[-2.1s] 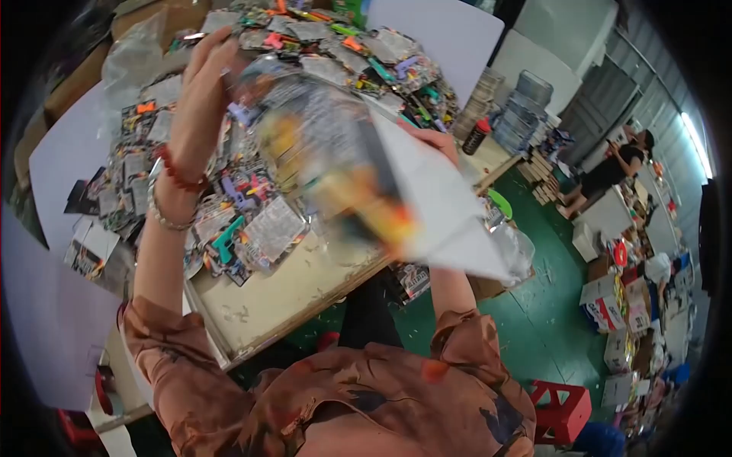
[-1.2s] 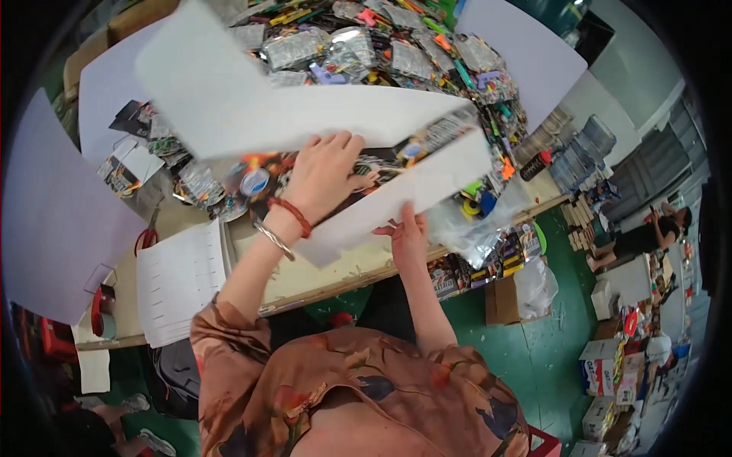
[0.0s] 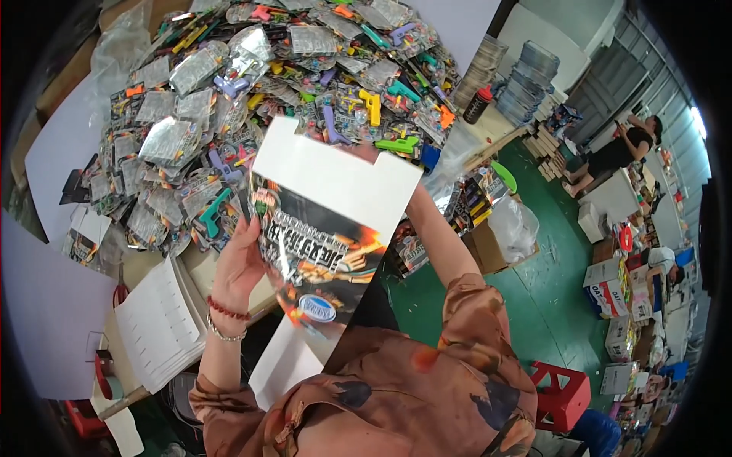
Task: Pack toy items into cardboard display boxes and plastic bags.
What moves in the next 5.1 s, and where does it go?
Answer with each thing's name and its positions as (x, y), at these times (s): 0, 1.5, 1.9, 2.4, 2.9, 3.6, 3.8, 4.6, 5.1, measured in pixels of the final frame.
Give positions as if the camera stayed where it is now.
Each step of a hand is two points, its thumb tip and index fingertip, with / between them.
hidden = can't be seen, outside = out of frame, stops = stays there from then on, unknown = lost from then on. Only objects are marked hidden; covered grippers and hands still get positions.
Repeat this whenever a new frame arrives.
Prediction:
printed cardboard display box: (320, 228) (258, 194) (270, 180) (259, 209) (247, 206) (253, 205) (235, 216) (210, 277) (219, 265)
left hand: (255, 219)/(259, 202) (248, 218)/(251, 206) (241, 232)/(249, 222) (243, 258)/(251, 249) (231, 255)/(236, 242) (233, 267)/(241, 255) (224, 277)/(233, 264) (162, 312)/(183, 287) (166, 278)/(185, 268)
right hand: (364, 143)/(339, 148) (277, 157)/(265, 140) (315, 129)/(311, 122) (296, 150)/(278, 149) (297, 196)/(303, 184) (303, 169)/(312, 173) (274, 176)/(267, 161) (249, 300)/(211, 263) (258, 299)/(231, 271)

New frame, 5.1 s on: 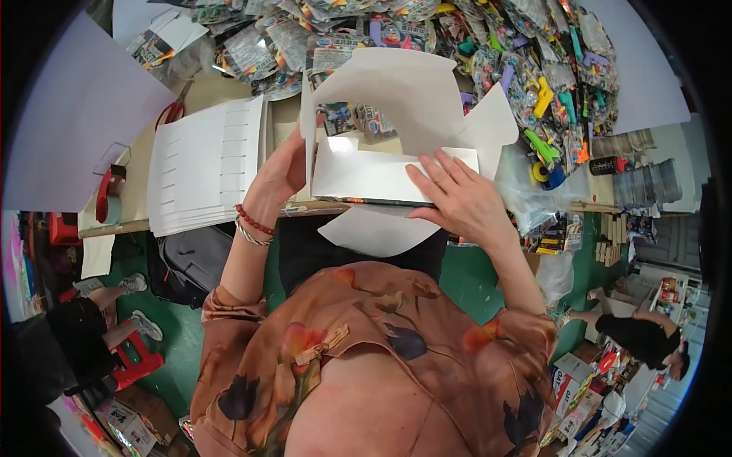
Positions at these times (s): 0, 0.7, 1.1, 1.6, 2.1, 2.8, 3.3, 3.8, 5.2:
printed cardboard display box: (395, 149) (384, 156) (390, 158) (379, 153) (387, 158) (400, 151) (397, 156) (410, 142) hidden
left hand: (304, 118)/(325, 120) (283, 121)/(323, 125) (288, 120)/(308, 130) (336, 139)/(320, 120) (347, 139)/(318, 113) (347, 134)/(330, 110) (338, 129)/(334, 106) (372, 190)/(372, 161) unknown
right hand: (415, 214)/(413, 167) (417, 218)/(401, 175) (422, 225)/(406, 181) (407, 220)/(391, 180) (500, 189)/(526, 141) (446, 148)/(467, 78) (420, 146)/(422, 96) (419, 142)/(424, 91) (524, 110)/(517, 91)

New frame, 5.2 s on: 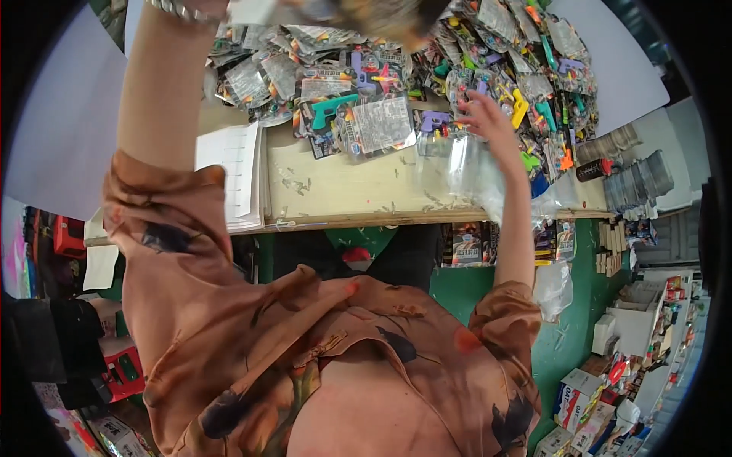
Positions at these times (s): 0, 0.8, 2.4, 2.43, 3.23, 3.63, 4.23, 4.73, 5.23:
printed cardboard display box: hidden (306, 144) (341, 148) stops
white slotted cardboard insert: (229, 166) (229, 166) (229, 166) (191, 183) (193, 156) (317, 134) (327, 145) (327, 160) (323, 164)
teal toy gun blister pack: (332, 113) (352, 92) (378, 68) stops
right hand: (474, 109)/(469, 95) (370, 110)/(369, 76) (341, 109)/(360, 85) (339, 109)/(357, 85) (242, 159)/(260, 115) (364, 159)/(380, 133) (350, 140)/(355, 134) (336, 151)/(344, 148) (341, 148)/(339, 134)

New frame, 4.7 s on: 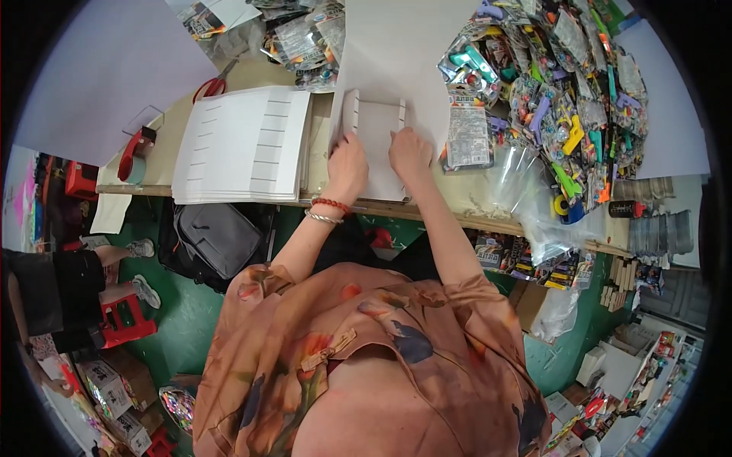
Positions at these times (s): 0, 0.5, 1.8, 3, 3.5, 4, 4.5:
white slotted cardboard insert: (379, 143) (374, 146) (408, 167) stops
teal toy gun blister pack: (471, 69) (471, 69) (484, 68) (507, 170) (510, 206) (510, 200) (497, 156)
toy blister pack with grey printed back: (467, 131) (467, 131) (511, 137) (521, 162) (517, 199) (514, 191) (496, 145)
left hand: (354, 155)/(347, 142) (350, 149)/(353, 126) (471, 51)/(459, 37) (503, 233)/(519, 235) (483, 203)/(488, 186) (492, 206)/(484, 164) (469, 166)/(448, 130)
right hand: (396, 138)/(404, 136) (401, 136)/(401, 120) (510, 146)/(523, 139) (517, 185)/(528, 167) (527, 221)/(541, 204) (523, 221)/(532, 214) (551, 167)/(562, 152)

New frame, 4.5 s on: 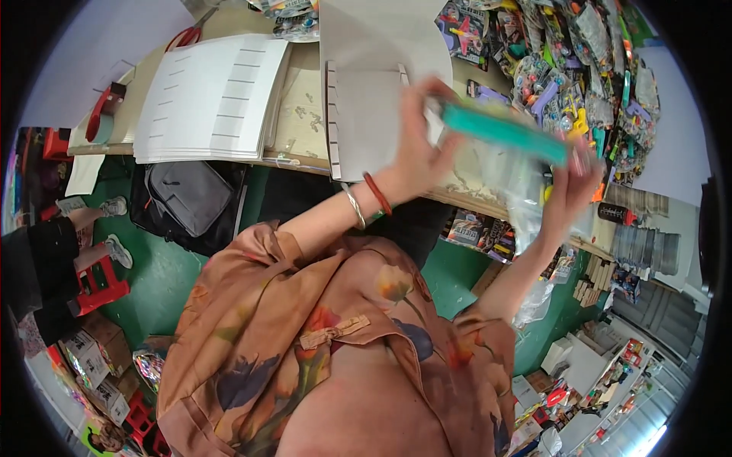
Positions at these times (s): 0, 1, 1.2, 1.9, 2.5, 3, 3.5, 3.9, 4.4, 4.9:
printed cardboard display box: (372, 86) (372, 86) (372, 86) (372, 86) (372, 86) (372, 86) (413, 94) (365, 81) stops
teal toy gun blister pack: (503, 133) (400, 55) (411, 57) (414, 59) (404, 61) (401, 58) (393, 61) (349, 49) (355, 42) (355, 42)
purple toy gun blister pack: (540, 91) (540, 91) (540, 91) (540, 91) (540, 91) (540, 91) (540, 91) (540, 91) (541, 86) (564, 92)
left hand: (464, 139)/(443, 89) (382, 72)/(355, 61) (367, 70)/(374, 67) (356, 58)/(376, 58) (361, 60)/(376, 52) (377, 67)/(376, 58) (411, 166)/(402, 138) (393, 183)/(384, 140) (536, 114)/(525, 102) (555, 103)/(558, 94)
right hand: (561, 160)/(577, 147) (462, 42)/(438, 21) (470, 49)/(452, 27) (479, 49)/(461, 26) (459, 46)/(447, 24) (465, 55)/(451, 33) (459, 59)/(457, 48) (447, 55)/(458, 38) (547, 104)/(575, 116) (567, 135)/(582, 131)

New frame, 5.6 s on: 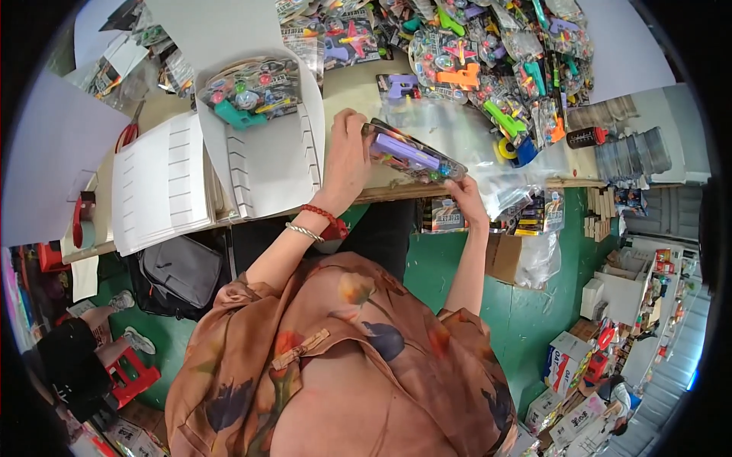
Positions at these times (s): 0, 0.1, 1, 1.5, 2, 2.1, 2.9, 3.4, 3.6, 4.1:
purple toy gun blister pack: (409, 155) (408, 160) (259, 111) (264, 108) stops
yellow toy gun blister pack: (421, 145) (419, 150) (250, 96) (254, 93) (257, 92) (251, 95) hidden hidden hidden hidden
orange toy gun blister pack: (448, 64) (448, 64) (448, 64) (448, 64) (448, 64) (448, 64) (448, 64) (451, 34) (438, 11) (457, 140)
green toy gun blister pack: (507, 114) (507, 114) (507, 114) (507, 114) (507, 114) (507, 114) (507, 114) (492, 95) (503, 97) (518, 110)
left hand: (363, 139)/(366, 117) (358, 138)/(354, 112) (231, 142)/(222, 137) (241, 135)/(235, 131) (234, 136)/(243, 129) (243, 135)/(244, 128) (396, 77)/(387, 67) (422, 39)/(417, 38) (410, 24)/(407, 24) (434, 134)/(449, 126)
right hand: (447, 179)/(443, 174) (442, 185)/(440, 172) (270, 89)/(241, 82) (254, 85)/(231, 84) (258, 91)/(234, 87) (253, 91)/(226, 88) (459, 83)/(475, 74) (490, 118)/(506, 89) (505, 107)/(516, 90) (544, 118)/(538, 113)

